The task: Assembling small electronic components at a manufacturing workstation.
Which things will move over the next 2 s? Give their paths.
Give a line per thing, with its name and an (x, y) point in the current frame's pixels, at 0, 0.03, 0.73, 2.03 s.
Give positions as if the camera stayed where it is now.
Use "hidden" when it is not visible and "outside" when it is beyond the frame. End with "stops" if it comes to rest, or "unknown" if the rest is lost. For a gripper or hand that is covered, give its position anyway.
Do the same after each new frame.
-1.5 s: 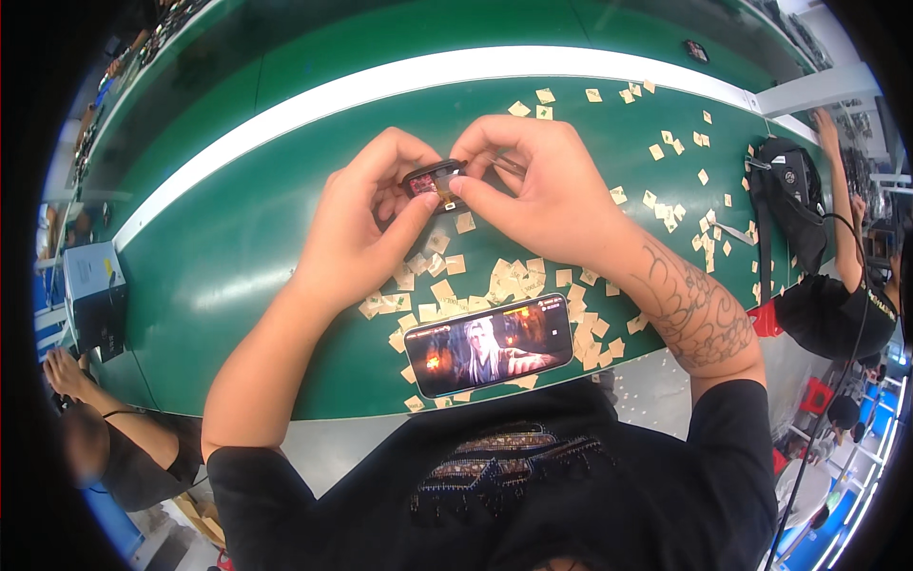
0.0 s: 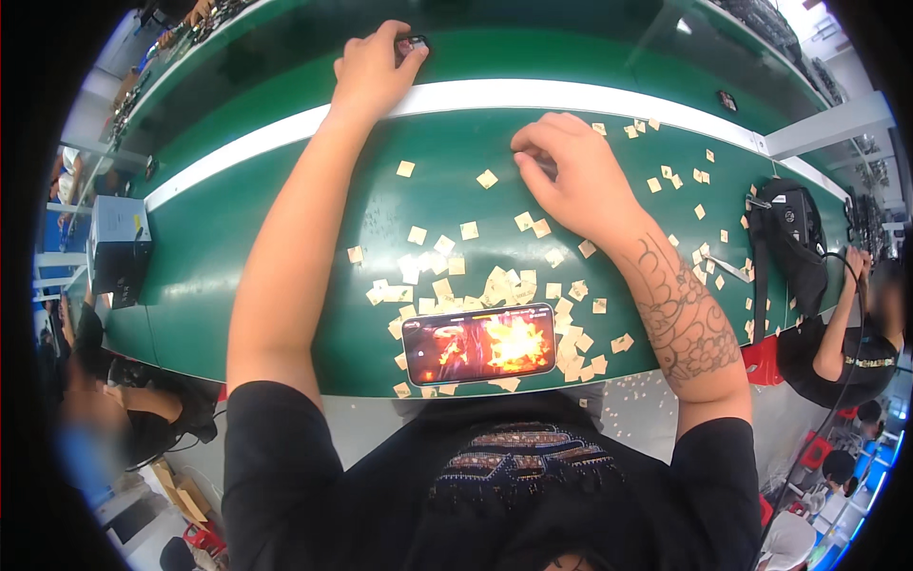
small black electronic device: (412, 47) (414, 44) (436, 33) (436, 33)
metal tweezers: (542, 161) (544, 157) (535, 134) (527, 142)

